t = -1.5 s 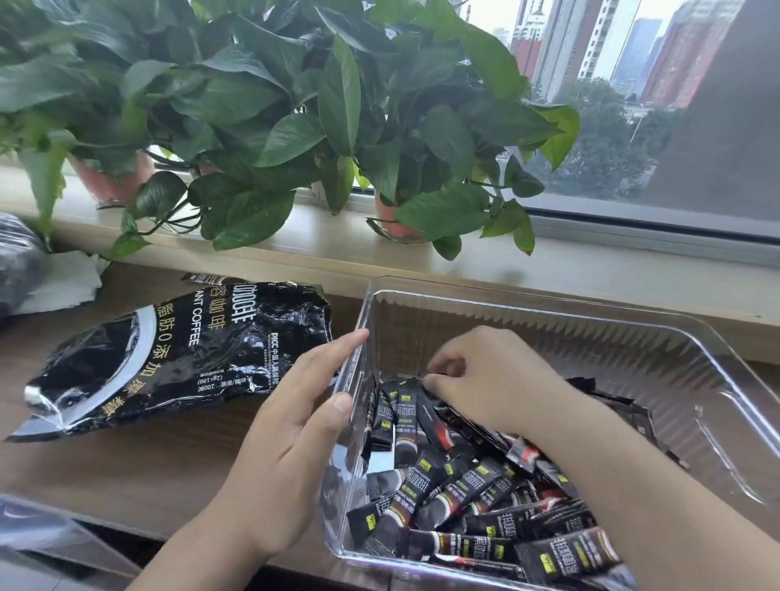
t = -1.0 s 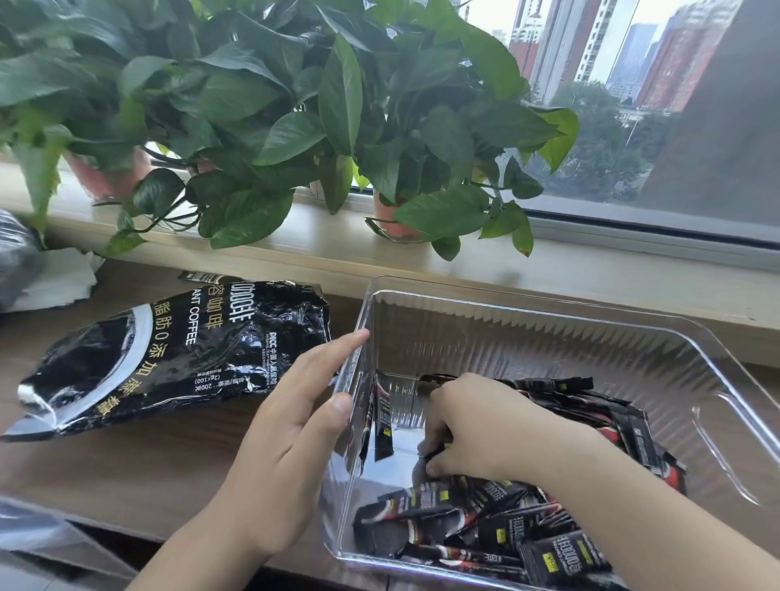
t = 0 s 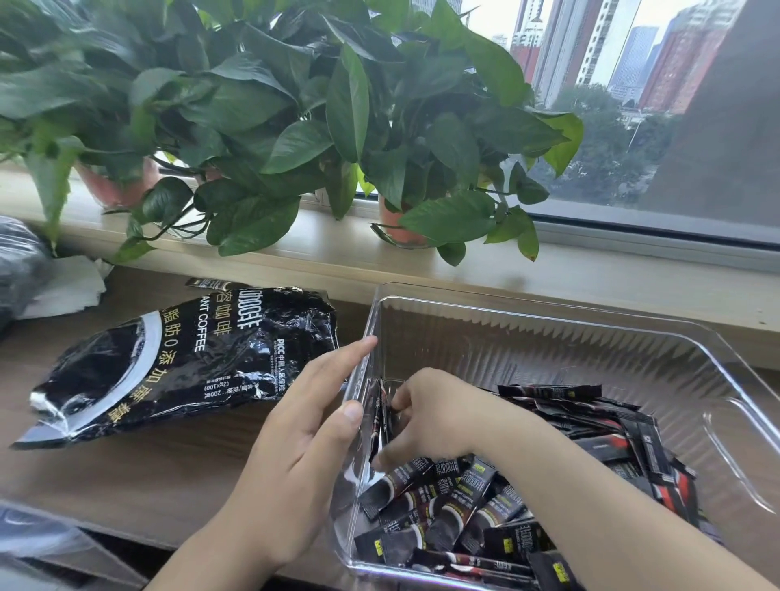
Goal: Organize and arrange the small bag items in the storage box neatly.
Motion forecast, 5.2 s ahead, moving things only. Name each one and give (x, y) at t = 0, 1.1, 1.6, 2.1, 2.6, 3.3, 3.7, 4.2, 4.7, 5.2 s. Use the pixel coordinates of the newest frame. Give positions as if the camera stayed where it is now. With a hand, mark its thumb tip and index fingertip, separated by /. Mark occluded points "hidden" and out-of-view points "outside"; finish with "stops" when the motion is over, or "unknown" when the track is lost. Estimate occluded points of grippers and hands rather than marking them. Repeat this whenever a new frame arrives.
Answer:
black coffee sachet: (384, 420) (398, 399) (383, 421) stops
bunch of black and red coffee sachets: hidden hidden hidden (487, 431) (478, 428) (497, 407) (569, 368) (592, 359) (556, 378) (557, 391)
left hand: (356, 399)/(377, 338) (356, 402)/(381, 337) (356, 400)/(378, 336) (356, 399)/(378, 337) (356, 404)/(380, 341) (358, 404)/(376, 335) (525, 422)/(525, 386) (588, 399)/(596, 393) (532, 373)/(555, 366) (560, 403)/(553, 376)
right hand: (370, 461)/(402, 413) (389, 412)/(433, 424) (384, 399)/(386, 406) (455, 382)/(445, 376) (482, 439)/(496, 419) (507, 411)/(551, 422) (554, 344)/(555, 359) (581, 330)/(580, 332) (558, 376)/(550, 376) (558, 376)/(539, 381)

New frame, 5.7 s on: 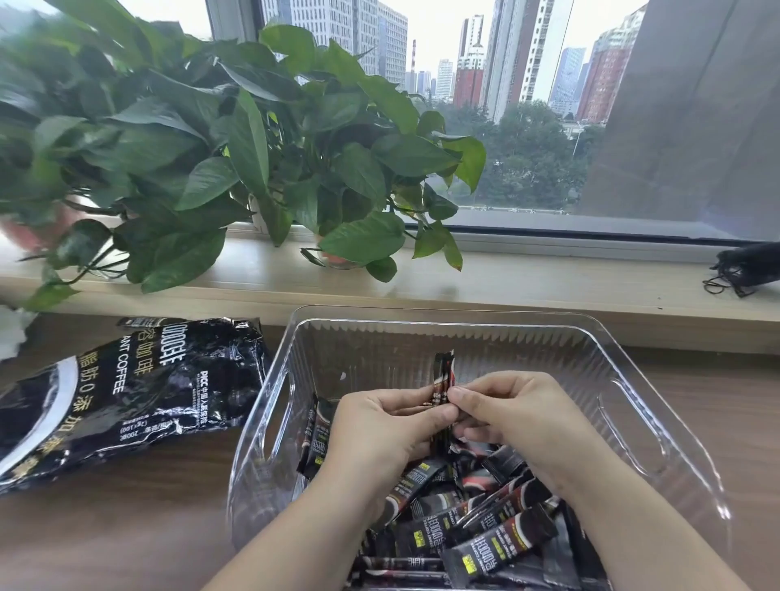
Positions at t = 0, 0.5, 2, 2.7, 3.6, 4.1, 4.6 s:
bunch of black and red coffee sachets: (442, 402) (427, 429) (367, 423) (382, 426) (357, 407) (337, 406) (318, 420)
black coffee sachet with yellow label: hidden hidden (413, 360) (394, 413) (364, 401) (342, 403) (331, 415)
left hand: (459, 414)/(447, 396) (452, 443)/(437, 424) (396, 435)/(374, 419) (398, 421)/(394, 417) (323, 417)/(334, 420) (330, 443)/(337, 421) (354, 471)/(343, 495)
right hand: (449, 397)/(449, 404) (437, 422)/(437, 429) (424, 380)/(428, 382) (395, 410)/(399, 424) (340, 417)/(359, 424) (339, 418)/(343, 422) (334, 423)/(341, 431)

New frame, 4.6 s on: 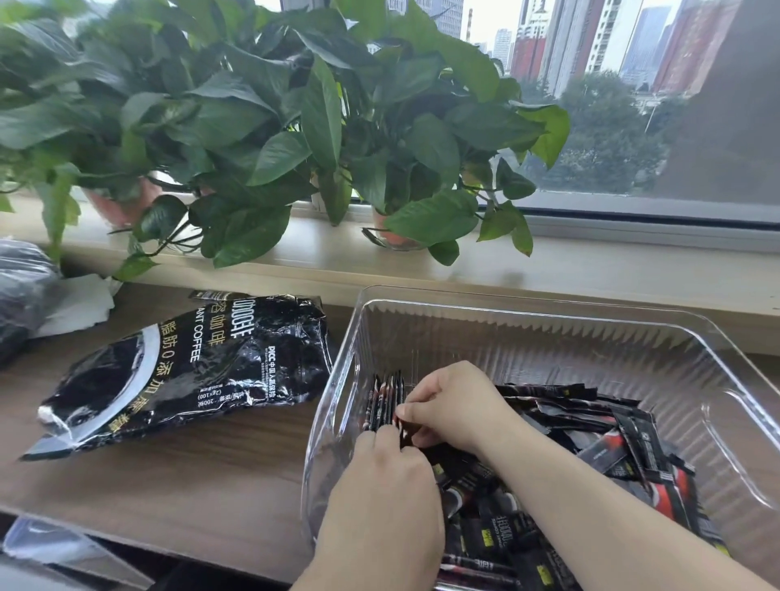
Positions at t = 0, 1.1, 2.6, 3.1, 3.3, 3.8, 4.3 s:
black coffee stick sachet: hidden hidden hidden (440, 414) (440, 414) (441, 420) (426, 422)
left hand: (425, 462)/(409, 483) (435, 438)/(399, 397) (491, 478)/(415, 404) (484, 480)/(414, 409) (483, 456)/(418, 405) (448, 448)/(405, 397) (465, 447)/(409, 402)
right hand: (398, 409)/(404, 417) (403, 402)/(407, 417) (413, 403)/(409, 393) (468, 371)/(461, 362) (454, 394)/(446, 386) (462, 423)/(481, 426) (437, 411)/(457, 426)

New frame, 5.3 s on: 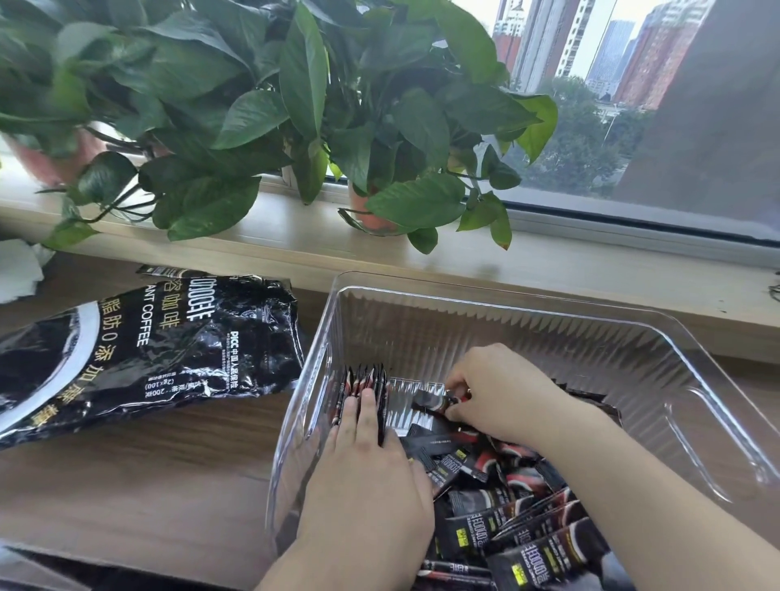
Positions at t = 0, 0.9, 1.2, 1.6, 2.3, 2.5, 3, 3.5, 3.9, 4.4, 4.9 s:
black and red coffee sachets: (441, 408) (436, 401) (419, 428) (429, 466) (435, 387) (408, 410) (385, 394) (386, 394) (393, 401) (402, 405) (395, 411)
left hand: (418, 442)/(392, 403) (412, 451)/(382, 394) (397, 450)/(379, 391) (400, 452)/(381, 396) (405, 439)/(381, 398) (402, 443)/(383, 397) (410, 450)/(389, 394) (410, 459)/(390, 386) (407, 464)/(396, 494) (409, 473)/(401, 508) (464, 535)/(450, 544)
right hand: (442, 411)/(455, 403) (440, 387)/(454, 406) (429, 418)/(430, 432) (429, 458)/(403, 468) (443, 358)/(455, 381) (413, 393)/(417, 402) (385, 384)/(389, 397) (383, 382)/(396, 402) (397, 366)/(423, 403) (411, 362)/(419, 396) (406, 384)/(412, 410)

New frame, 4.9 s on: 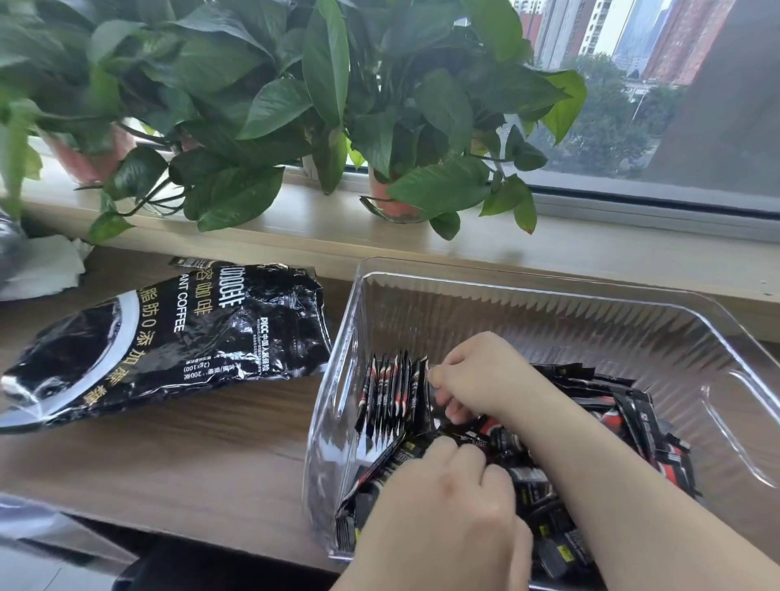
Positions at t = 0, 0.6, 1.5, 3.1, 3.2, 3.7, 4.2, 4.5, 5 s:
black and red coffee sachets: (420, 395) (417, 378) (415, 382) (409, 388) (412, 390) (409, 388) (414, 384) (424, 381) (424, 381)
left hand: (494, 513)/(480, 521) (465, 432)/(437, 406) (434, 422)/(425, 432) (432, 436)/(408, 438) (436, 434)/(412, 433) (440, 442)/(417, 436) (447, 432)/(428, 424) (445, 428)/(430, 427) (426, 412)/(428, 419)
right hand: (431, 369)/(438, 394) (423, 380)/(422, 391) (410, 376)/(416, 380) (405, 388)/(413, 393) (408, 392)/(413, 395) (409, 392)/(416, 398) (421, 377)/(433, 394) (466, 346)/(468, 368) (506, 432)/(458, 404)

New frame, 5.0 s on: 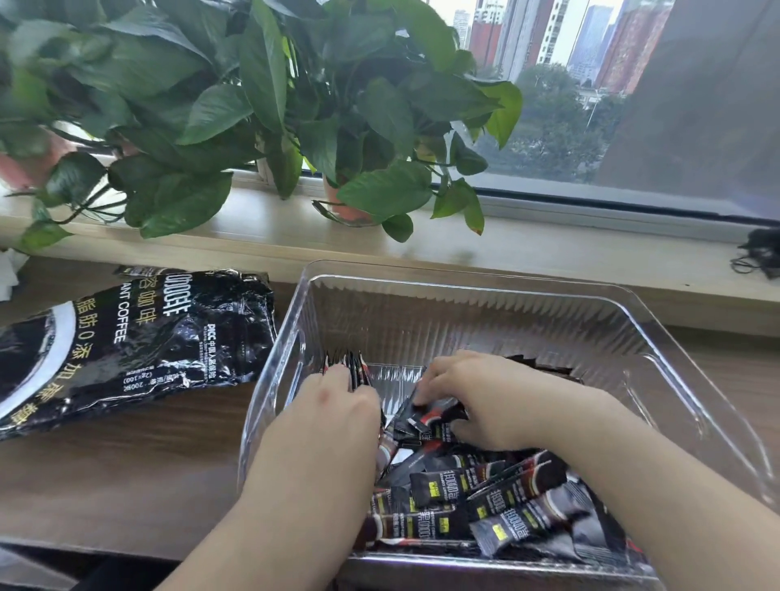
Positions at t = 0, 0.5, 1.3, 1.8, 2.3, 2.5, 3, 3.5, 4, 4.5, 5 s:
small bunch of black coffee sachets: (427, 420) (427, 426) (491, 347) (406, 388) (378, 381) (368, 378) (363, 377) (372, 377) stops
left hand: (370, 409)/(369, 415) (354, 438)/(380, 423) (379, 410)/(398, 404) (377, 418)/(385, 389) (363, 491)/(381, 451) (382, 449)/(394, 421) (367, 410)/(377, 392) (372, 417)/(379, 406) (373, 415)/(393, 392) (376, 424)/(380, 405) (407, 408)/(388, 398)
right hand: (453, 424)/(409, 400) (453, 414)/(412, 400) (473, 356)/(491, 378) (402, 379)/(419, 382) (373, 381)/(384, 397) (371, 384)/(377, 395) (363, 386)/(377, 395) (381, 379)/(386, 393) (377, 391)/(375, 397) (469, 362)/(450, 338) (473, 405)/(472, 358)

